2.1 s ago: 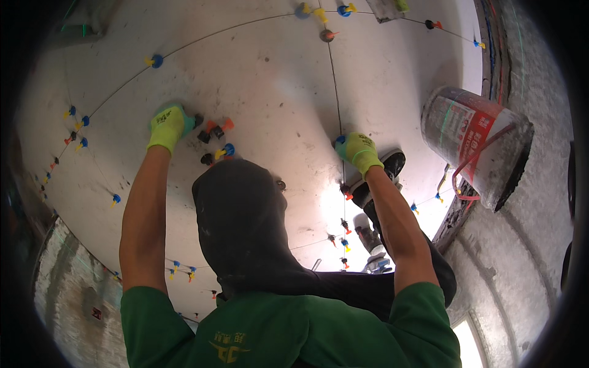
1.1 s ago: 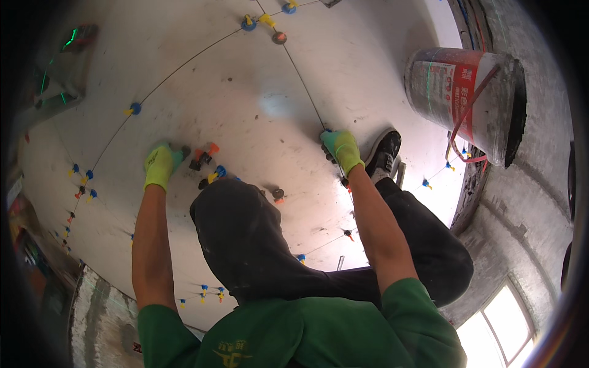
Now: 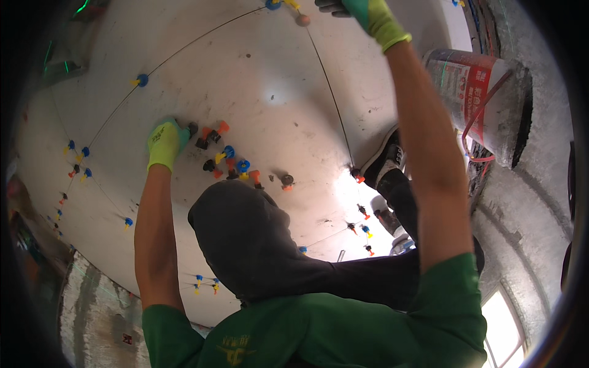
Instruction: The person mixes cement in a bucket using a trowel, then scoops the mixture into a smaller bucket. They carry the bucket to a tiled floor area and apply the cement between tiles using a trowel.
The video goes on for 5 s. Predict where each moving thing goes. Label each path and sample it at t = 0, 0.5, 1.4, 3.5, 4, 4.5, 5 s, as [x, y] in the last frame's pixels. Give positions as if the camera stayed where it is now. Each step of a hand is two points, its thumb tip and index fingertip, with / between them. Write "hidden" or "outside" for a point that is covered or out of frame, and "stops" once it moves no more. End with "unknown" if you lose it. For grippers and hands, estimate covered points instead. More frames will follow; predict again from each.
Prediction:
black and red tile leveler: [203, 141] [203, 141] [203, 141] [203, 141] [203, 141] [203, 141] [326, 115]
left hand: [189, 128]/[174, 126] [188, 128]/[177, 120] [221, 136]/[217, 131] [347, 134]/[350, 141] [354, 126]/[369, 136] [342, 121]/[364, 125] [346, 104]/[354, 106]
right hand: outside [383, 4]/[375, 11] [344, 108]/[348, 98] [359, 93]/[364, 99] [353, 96]/[361, 101] [347, 97]/[354, 103] [335, 100]/[345, 93]

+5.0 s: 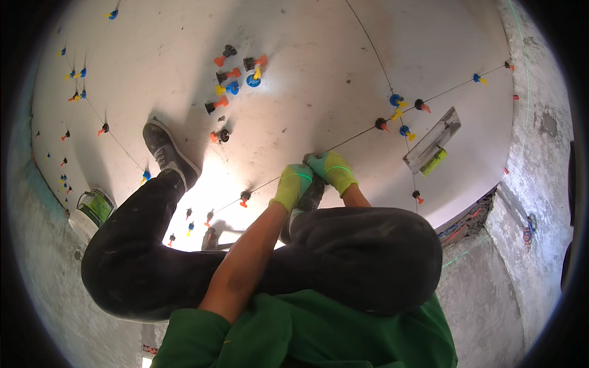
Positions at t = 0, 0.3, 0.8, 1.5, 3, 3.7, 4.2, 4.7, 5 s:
left hand: [309, 169]/[307, 175] [305, 170]/[313, 173] [302, 170]/[296, 172] [296, 173]/[294, 176] [300, 162]/[306, 168] [300, 137]/[303, 142] [42, 227]/[58, 186] unknown
right hand: [311, 159]/[318, 165] [304, 160]/[311, 163] [302, 159]/[308, 162] [293, 162]/[288, 165] [306, 158]/[302, 160] [369, 137]/[359, 137] [112, 132]/[133, 142] unknown

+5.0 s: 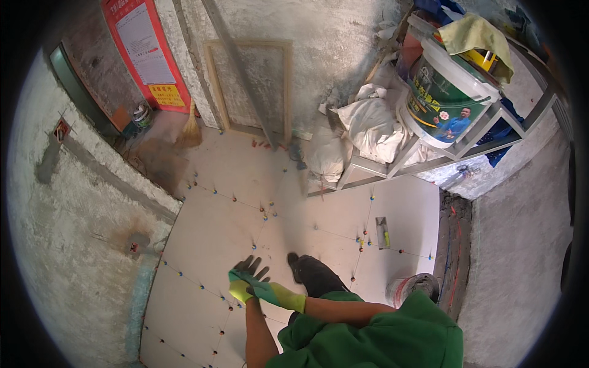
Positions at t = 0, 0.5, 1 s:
left hand: [234, 268]/[241, 262] [210, 170]/[210, 165] [294, 154]/[298, 145]
right hand: [254, 293]/[250, 286] [240, 215]/[237, 215] [304, 124]/[306, 131]

